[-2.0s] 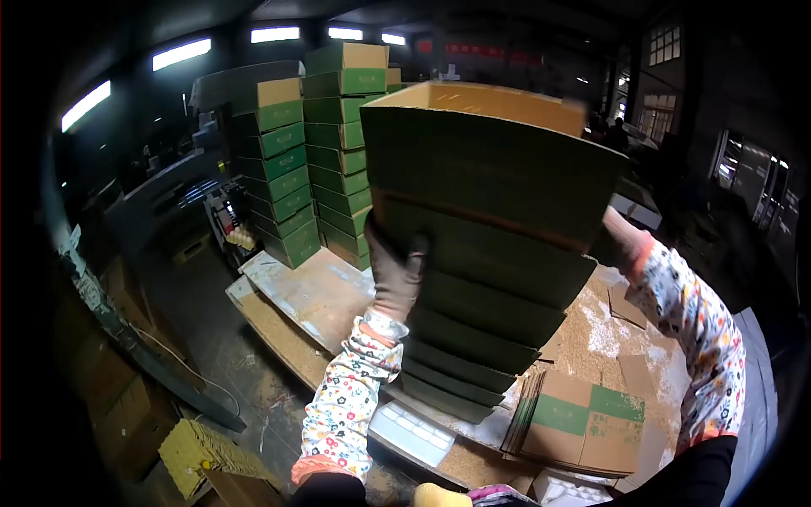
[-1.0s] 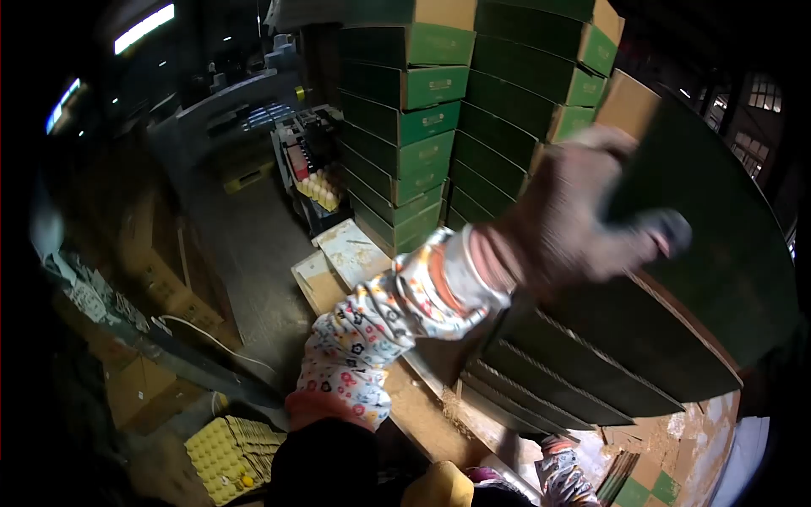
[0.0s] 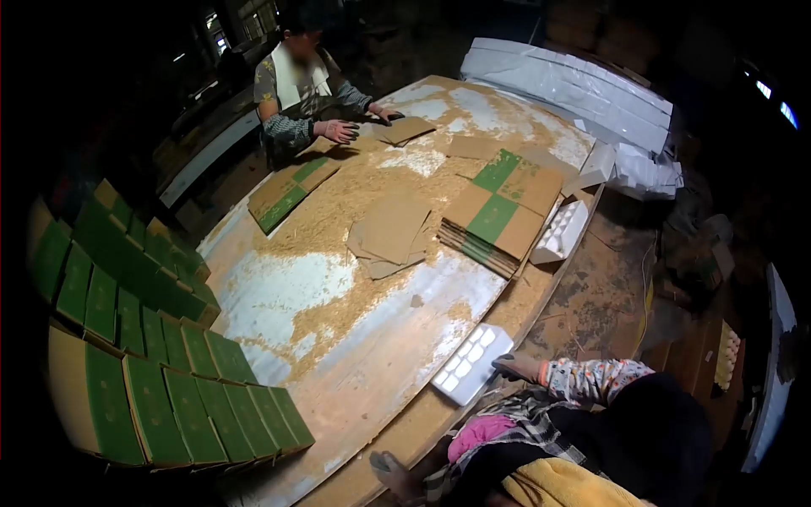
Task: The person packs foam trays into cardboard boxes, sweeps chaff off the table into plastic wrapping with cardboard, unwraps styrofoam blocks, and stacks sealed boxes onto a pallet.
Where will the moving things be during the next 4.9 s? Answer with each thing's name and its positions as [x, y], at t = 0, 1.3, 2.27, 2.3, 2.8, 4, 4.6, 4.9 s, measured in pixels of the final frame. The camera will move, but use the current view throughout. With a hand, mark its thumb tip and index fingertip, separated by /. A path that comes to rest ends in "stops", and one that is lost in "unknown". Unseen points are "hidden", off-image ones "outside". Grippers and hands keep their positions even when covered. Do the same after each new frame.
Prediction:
plain brown cardboard sheet: [547, 162] [551, 149] [472, 142] [469, 138] [442, 400] [406, 440] stops
bundle of flattened cartons: [502, 209] [502, 209] [502, 209] [502, 209] [502, 209] [511, 175] [479, 218] [368, 270]
left hand: [380, 456]/[368, 453] [525, 181]/[509, 174] [525, 179]/[507, 177] [525, 178]/[507, 178] [483, 384]/[471, 404] [541, 185]/[513, 179] [412, 334]/[416, 335] [342, 369]/[323, 382]
right hand: [493, 363]/[494, 373] [560, 157]/[559, 159] [489, 126]/[480, 121] [489, 124]/[480, 118] [504, 249]/[472, 240] [545, 156]/[526, 142] [513, 177]/[479, 164] [378, 240]/[365, 238]

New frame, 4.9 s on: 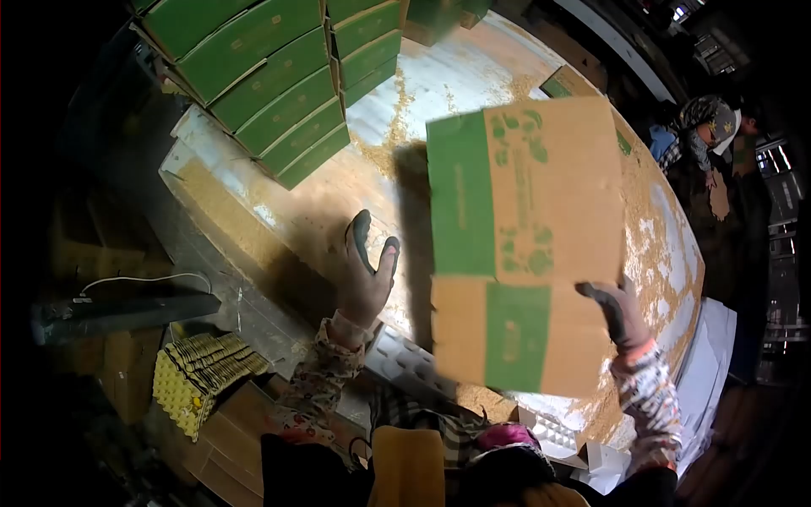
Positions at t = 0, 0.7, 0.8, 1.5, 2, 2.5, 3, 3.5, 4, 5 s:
bundle of flattened cartons: [526, 247] [431, 179] [455, 195] [655, 365] [646, 379] [628, 395] [669, 407] [660, 405] [648, 405] outside
flattened green and brown carton: hidden hidden hidden hidden hidden hidden hidden [675, 427] [677, 475] outside
left hand: [390, 245]/[366, 217] [386, 180]/[371, 160] [422, 206]/[403, 182] [523, 422]/[514, 405] [591, 429]/[597, 409] [616, 428]/[616, 410] [680, 427]/[695, 423] [677, 422]/[688, 424] [666, 423]/[676, 424] outside
right hand: [584, 297]/[583, 270] [463, 193]/[480, 188] [498, 222]/[510, 214] [675, 388]/[683, 385] [673, 417]/[679, 408] [651, 416]/[647, 412] [682, 429]/[687, 419] [674, 431]/[671, 429] [667, 491]/[668, 487] outside

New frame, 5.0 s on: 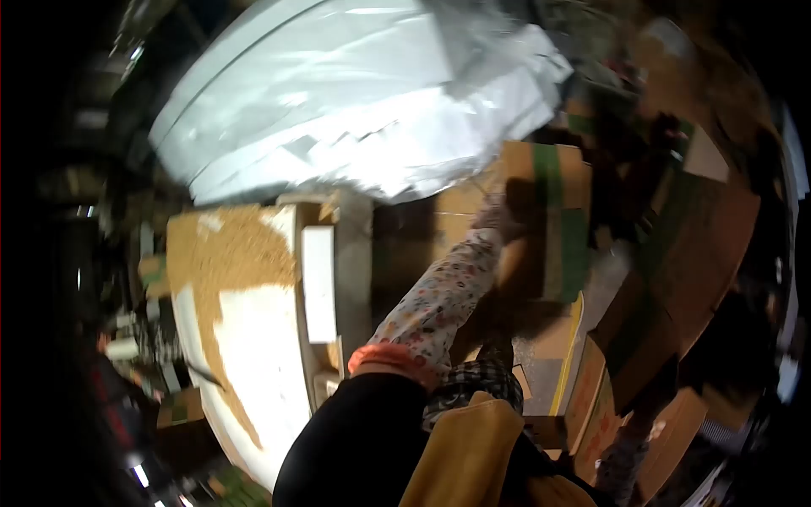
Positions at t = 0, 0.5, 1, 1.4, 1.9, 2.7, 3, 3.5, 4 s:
flattened green and brown carton: [672, 279] [208, 248] [223, 418] [248, 382] [248, 383] [222, 258] [234, 327] [232, 267] [197, 288]
translucent plastic sheet: hidden hidden [258, 198] [322, 205] [223, 174] [206, 175] [208, 174] [201, 172] [194, 173]
left hand: [528, 230]/[500, 203] [265, 333]/[237, 321] [255, 412]/[252, 416] [281, 359]/[288, 363] [277, 352]/[284, 356] [252, 224]/[256, 225] [276, 285]/[274, 283] [268, 238]/[276, 238] [227, 267]/[234, 262]
right hand: [663, 371]/[665, 354] [255, 323]/[245, 287] [272, 193]/[270, 186] [326, 213]/[325, 208] [221, 150]/[225, 155] [196, 148]/[199, 154] [197, 148]/[199, 156] [196, 151]/[197, 158] [192, 157]/[193, 159]

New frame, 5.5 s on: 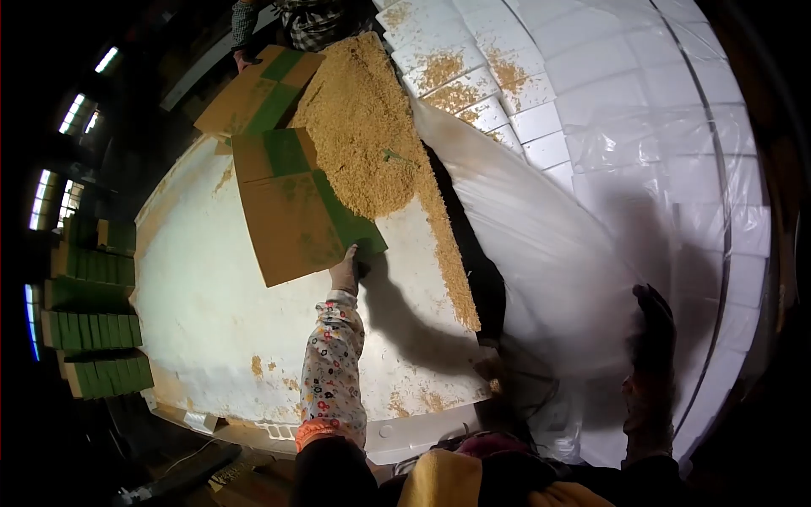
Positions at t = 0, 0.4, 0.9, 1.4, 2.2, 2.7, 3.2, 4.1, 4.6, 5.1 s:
flattened green and brown carton: [302, 205] [353, 193] [344, 281] [303, 187] [285, 234] [281, 344] [576, 469] hidden hidden hidden
translucent plastic sheet: [545, 247] [543, 243] [556, 271] [548, 250] [545, 273] [511, 322] [561, 365] stops
clear plastic wrapping: [672, 165] [672, 165] [672, 165] [672, 165] [672, 165] [672, 165] [672, 165] [682, 381] [727, 311] [738, 296]
left hand: [356, 245]/[355, 245] [411, 249]/[407, 241] [395, 337]/[398, 332] [365, 264]/[373, 258] [363, 330]/[363, 320] [341, 400]/[343, 387] [440, 494]/[457, 484] [586, 451]/[578, 417] unknown
right hand: [646, 308]/[639, 292] [652, 401]/[651, 388] [654, 401]/[657, 384] [649, 405]/[654, 387] [632, 411]/[624, 400] [497, 452]/[514, 421] outside outside/[616, 498] [658, 457]/[701, 451] [756, 430]/[750, 427]

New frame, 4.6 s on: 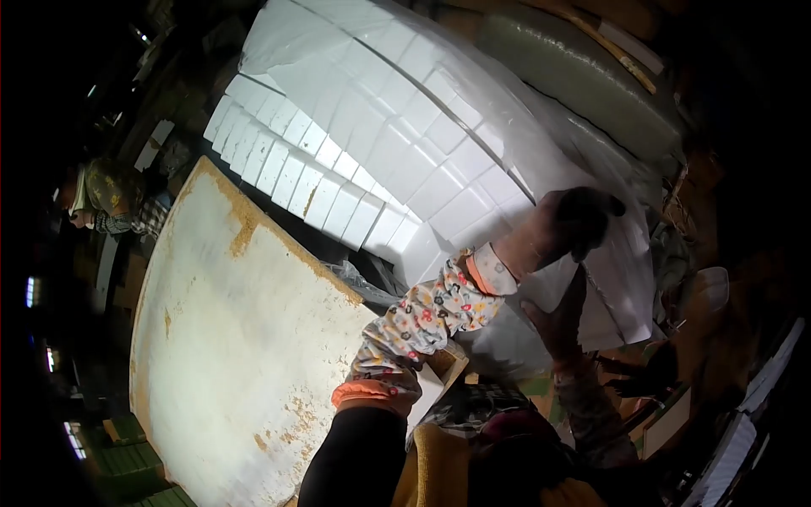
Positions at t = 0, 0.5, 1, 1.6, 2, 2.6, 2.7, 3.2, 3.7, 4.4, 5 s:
clear plastic wrapping: [507, 165] [545, 141] [534, 103] [409, 58] [419, 52] [536, 157] [570, 192] [566, 231] [589, 269] [616, 251] [654, 234]
left hand: [591, 211]/[606, 199] [642, 124]/[631, 106] [505, 82]/[506, 43] [438, 41]/[426, 25] [436, 33]/[439, 14] [370, 10]/[360, 3] [464, 39]/[461, 21] [610, 219]/[609, 212] [622, 250]/[627, 242] [641, 213]/[641, 213] [657, 241]/[670, 235]
right hand: [530, 300]/[575, 265] [645, 200]/[634, 206] [644, 146]/[628, 145] [444, 62]/[456, 43] [474, 52]/[476, 46] [729, 316]/[732, 314] [727, 341]/[731, 341] [606, 279]/[618, 268] [681, 401]/[679, 406] [649, 313]/[648, 310] [671, 346]/[681, 346]

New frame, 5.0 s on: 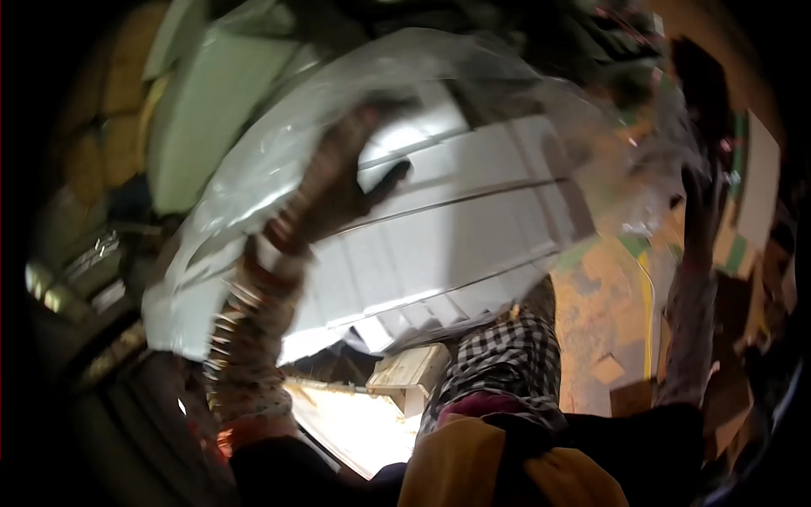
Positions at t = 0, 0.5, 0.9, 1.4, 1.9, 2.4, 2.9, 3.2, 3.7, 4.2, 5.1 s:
clear plastic wrapping: [431, 76] [265, 169] [265, 169] [265, 169] [265, 169] [265, 169] [265, 169] hidden hidden hidden hidden
strapped bundle of white foam trays: [393, 247] [329, 277] [297, 287] [277, 390] [315, 492] outside outside outside stops
left hand: [391, 164]/[392, 113] [314, 256]/[305, 248] [250, 300]/[244, 297] [245, 451]/[237, 444] outside outside outside outside outside outside outside
right hand: [689, 176]/[711, 157] [642, 205]/[658, 186] [523, 200]/[532, 185] [491, 322]/[501, 300] [477, 456]/[483, 437] [520, 492]/[521, 478] outside/[488, 501] outside/[493, 504] outside outside outside

